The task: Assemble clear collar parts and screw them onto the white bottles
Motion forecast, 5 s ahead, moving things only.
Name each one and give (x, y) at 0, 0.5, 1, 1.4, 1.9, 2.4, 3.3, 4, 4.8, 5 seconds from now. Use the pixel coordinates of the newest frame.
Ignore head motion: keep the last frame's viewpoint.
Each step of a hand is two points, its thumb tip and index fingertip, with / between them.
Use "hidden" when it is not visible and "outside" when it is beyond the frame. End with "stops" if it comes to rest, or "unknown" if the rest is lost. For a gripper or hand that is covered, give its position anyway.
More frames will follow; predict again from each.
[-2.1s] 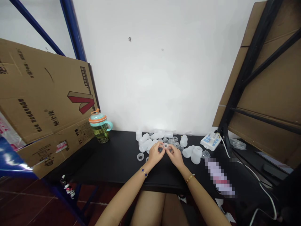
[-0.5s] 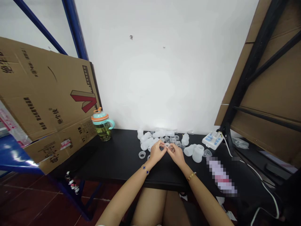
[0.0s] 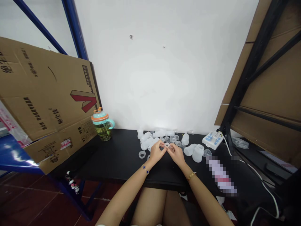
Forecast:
left hand: (165, 147)/(164, 147) (165, 146)/(166, 146) (165, 146)/(165, 143) (165, 146)/(165, 144) (165, 147)/(165, 144) (165, 147)/(165, 145) (165, 147)/(166, 143) (166, 145)/(167, 145) (167, 147)/(167, 142) (169, 150)/(170, 142)

